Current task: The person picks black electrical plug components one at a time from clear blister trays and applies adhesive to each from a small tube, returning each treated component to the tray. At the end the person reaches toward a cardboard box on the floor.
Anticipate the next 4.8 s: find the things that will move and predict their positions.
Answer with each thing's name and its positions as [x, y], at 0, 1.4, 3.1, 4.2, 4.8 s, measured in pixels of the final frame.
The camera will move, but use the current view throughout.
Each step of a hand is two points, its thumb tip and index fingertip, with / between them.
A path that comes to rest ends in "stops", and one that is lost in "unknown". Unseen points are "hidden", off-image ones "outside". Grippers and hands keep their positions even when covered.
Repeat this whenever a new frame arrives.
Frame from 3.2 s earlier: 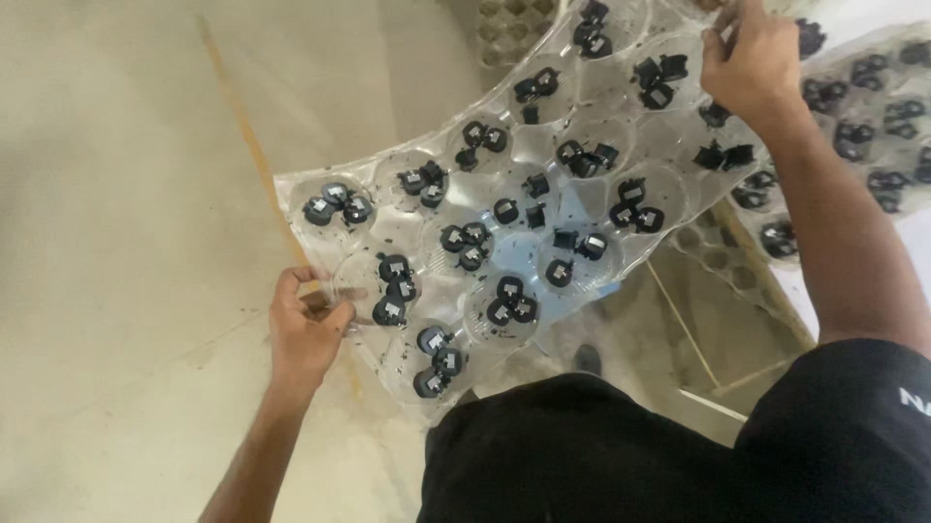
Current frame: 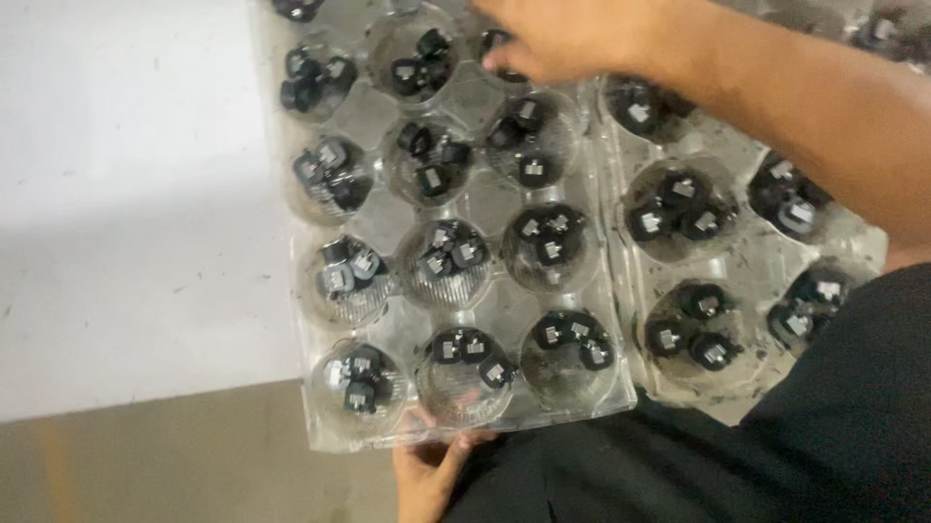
clear plastic blister tray: [436, 167] hidden [460, 236] stops
white adhesive tube with black nozzle: hidden hidden hidden [633, 392] [505, 407]
black plug component: [346, 190] hidden [351, 244] [380, 241] [339, 350]
black plug component: [308, 169] hidden [351, 234] stops
black plug component: [335, 154] hidden [378, 245] stops
black plug component: [417, 141] hidden hidden [433, 129] [433, 129]
black plug component: [436, 264] hidden [445, 247] stops
left hand: [466, 436]/[438, 418] [563, 412]/[544, 400] [396, 354]/[365, 356] [405, 251]/[362, 242] [366, 366]/[345, 314]
right hand: [503, 76]/[498, 23] outside [891, 314]/[897, 307] [627, 408]/[659, 396] [490, 420]/[520, 415]

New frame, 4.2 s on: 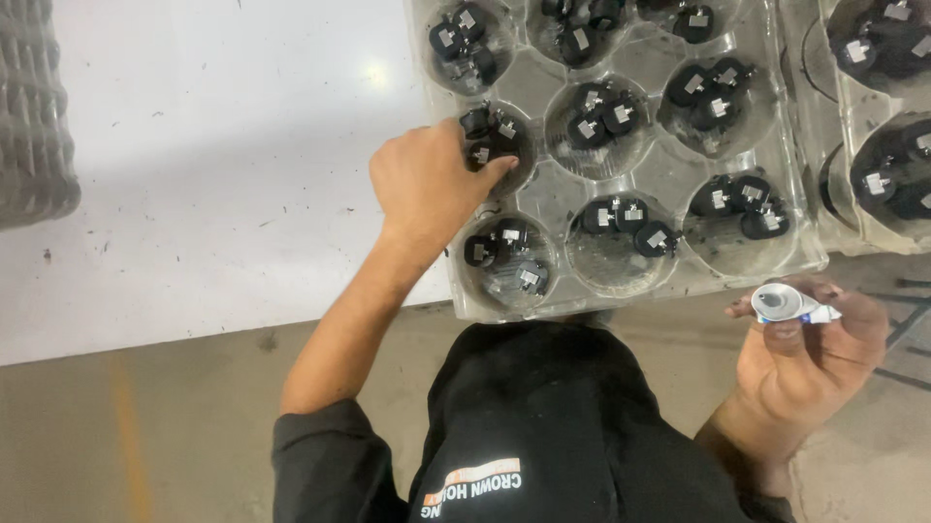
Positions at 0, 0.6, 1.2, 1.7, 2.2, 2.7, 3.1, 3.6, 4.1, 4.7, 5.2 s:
white adhesive tube with black nozzle: [788, 305] [650, 318] [574, 309] [571, 306] [573, 307] [600, 311] [592, 304] [587, 300] [678, 314] [684, 310] [604, 312]
black plug component: [483, 154] [466, 253] [481, 268] [486, 263] [488, 258] [506, 269] [514, 277] [495, 269] [494, 180] stops
black plug component: [476, 122] [476, 122] [476, 122] [476, 122] [476, 122] [476, 122] [476, 122] [476, 122] [476, 122] [478, 137] [452, 237]
left hand: [507, 168]/[459, 160] [490, 277]/[468, 216] [498, 285]/[489, 232] [503, 284]/[494, 229] [505, 280]/[495, 224] [511, 293]/[518, 244] [504, 300]/[528, 255] [483, 293]/[525, 251] [471, 184]/[506, 159] [484, 154]/[480, 122] [478, 270]/[459, 239]
right hand: [784, 321]/[823, 307] [630, 335]/[670, 325] [582, 313]/[595, 322] [577, 318]/[585, 321] [566, 327]/[588, 327] [596, 318]/[627, 325] [586, 317]/[609, 322] [586, 305]/[602, 309] [673, 325]/[716, 327] [681, 321]/[727, 324] [587, 335]/[627, 321]

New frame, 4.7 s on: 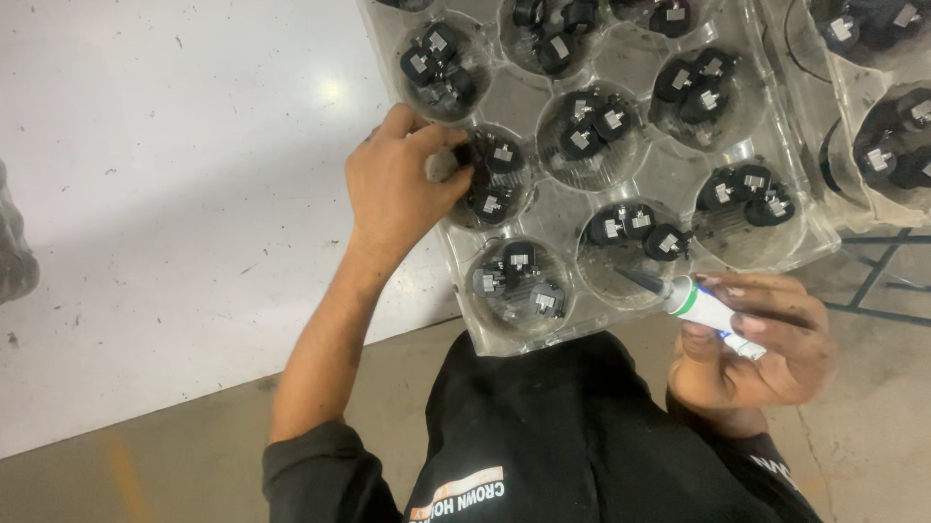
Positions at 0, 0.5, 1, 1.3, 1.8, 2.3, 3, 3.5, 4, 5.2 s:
white adhesive tube with black nozzle: [701, 307] [619, 318] [592, 331] [591, 337] [594, 342] [608, 341] [597, 333] [690, 320] [730, 300] [645, 320]
black plug component: [463, 154] [465, 271] [488, 293] [495, 295] [492, 295] [517, 315] [506, 316] [432, 169] [444, 161] [442, 174]
black plug component: [502, 155] [502, 155] [502, 155] [502, 155] [502, 155] [502, 155] [502, 155] [502, 155] [502, 155] [527, 296]
left hand: [467, 166]/[459, 135] [482, 293]/[458, 264] [511, 305]/[493, 255] [518, 310]/[503, 258] [516, 313]/[494, 257] [518, 341]/[524, 282] [495, 335]/[527, 286] [442, 188]/[426, 152] [460, 174]/[455, 143] [540, 313]/[521, 266]
right hand: [700, 318]/[749, 316] [604, 343]/[645, 325] [586, 355]/[609, 356] [586, 351]/[608, 354] [590, 360]/[612, 364] [594, 369]/[624, 363] [592, 345]/[615, 349] [688, 328]/[743, 328] [726, 311]/[775, 308] [633, 333]/[685, 335]

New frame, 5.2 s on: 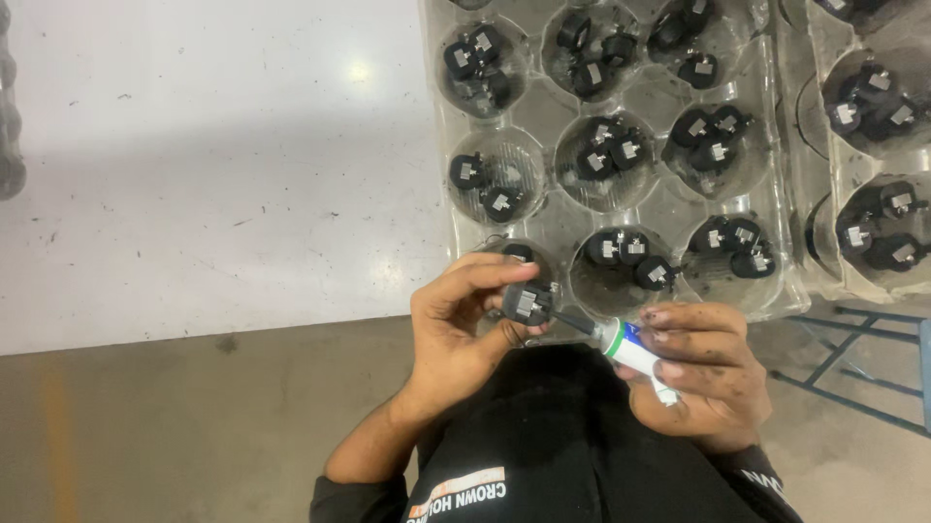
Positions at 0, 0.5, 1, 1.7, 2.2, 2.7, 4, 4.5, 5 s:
white adhesive tube with black nozzle: [631, 347] [607, 351] [608, 353] [637, 352] [620, 353] [676, 354] [764, 356] [798, 359] [797, 351]
black plug component: [527, 304] [529, 304] [529, 299] [544, 316] [548, 323] [522, 274] hidden hidden hidden
black plug component: [595, 163] [595, 163] [595, 163] [595, 163] [595, 163] [595, 163] [595, 163] [590, 187] [606, 190]
left hand: [536, 321]/[528, 273] [532, 322]/[530, 271] [537, 320]/[532, 266] [539, 338]/[554, 289] [532, 343]/[554, 296] [531, 297]/[521, 243] [547, 171]/[555, 136] [584, 205]/[567, 143] [586, 120]/[591, 109]
right hand: [617, 359]/[667, 368] [593, 372]/[621, 372] [608, 385]/[631, 374] [615, 371]/[659, 372] [603, 394]/[638, 380] [659, 386]/[715, 378] [750, 361]/[794, 369] [783, 370]/[838, 374] [790, 370]/[836, 365]

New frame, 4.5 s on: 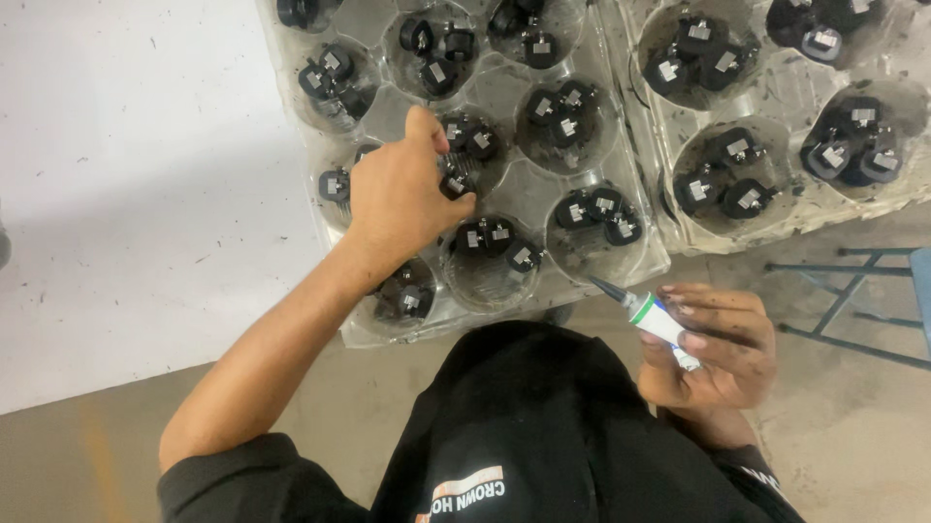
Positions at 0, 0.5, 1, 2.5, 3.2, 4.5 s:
white adhesive tube with black nozzle: [656, 320] [654, 312] [644, 312] [702, 299] [628, 277] [474, 325]
black plug component: [416, 36] [416, 36] [416, 36] [416, 36] [425, 45] [382, 272]
black plug component: [455, 131] [448, 129] [432, 141] [437, 149] stops
left hand: [468, 196]/[431, 141] [447, 116]/[450, 105] [442, 148]/[435, 126] [442, 84]/[442, 44] [400, 45]/[433, 29] [397, 288]/[387, 245]
right hand: [647, 331]/[689, 329] [651, 331]/[689, 321] [633, 323]/[668, 314] [698, 309]/[745, 315] [611, 289]/[663, 286] [471, 341]/[482, 347]

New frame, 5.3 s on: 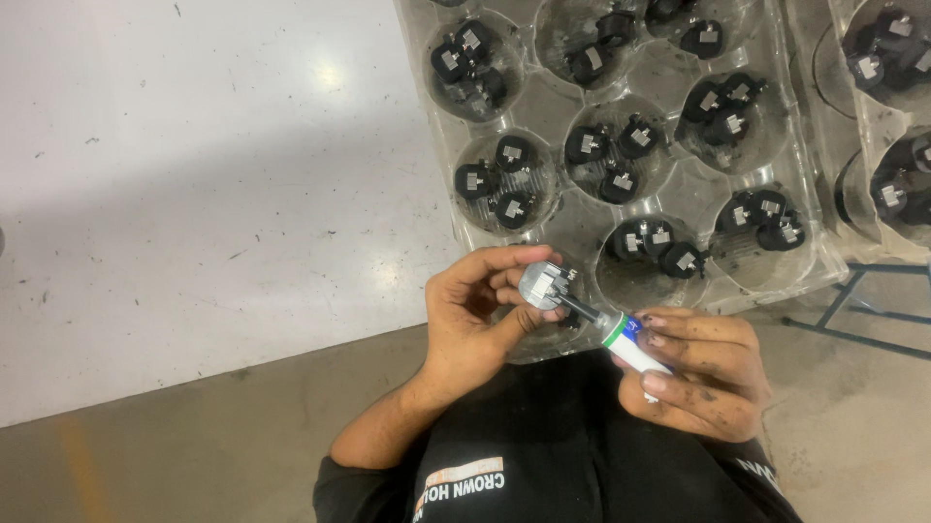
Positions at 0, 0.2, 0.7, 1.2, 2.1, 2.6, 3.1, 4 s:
white adhesive tube with black nozzle: [630, 343] [629, 344] [643, 346] [645, 345] [753, 330] [749, 323] [701, 327] [637, 345]
black plug component: [544, 285] [542, 286] [573, 316] [568, 313] [551, 28] [555, 26] stops
black plug component: [588, 64] [588, 64] [588, 64] [588, 64] [588, 64] [565, 170] [539, 288] [540, 295]
left hand: [550, 305]/[545, 253] [552, 307]/[543, 251] [562, 339]/[586, 284] [551, 330]/[581, 284] [524, 35]/[538, 14] [608, 69]/[575, 51] [570, 314]/[528, 257] [537, 313]/[540, 261]
right hand: [613, 361]/[655, 369] [617, 363]/[654, 371] [630, 374]/[671, 381] [627, 365]/[669, 373] [741, 337]/[796, 346] [743, 328]/[802, 338] [684, 332]/[744, 331] [619, 361]/[659, 377]

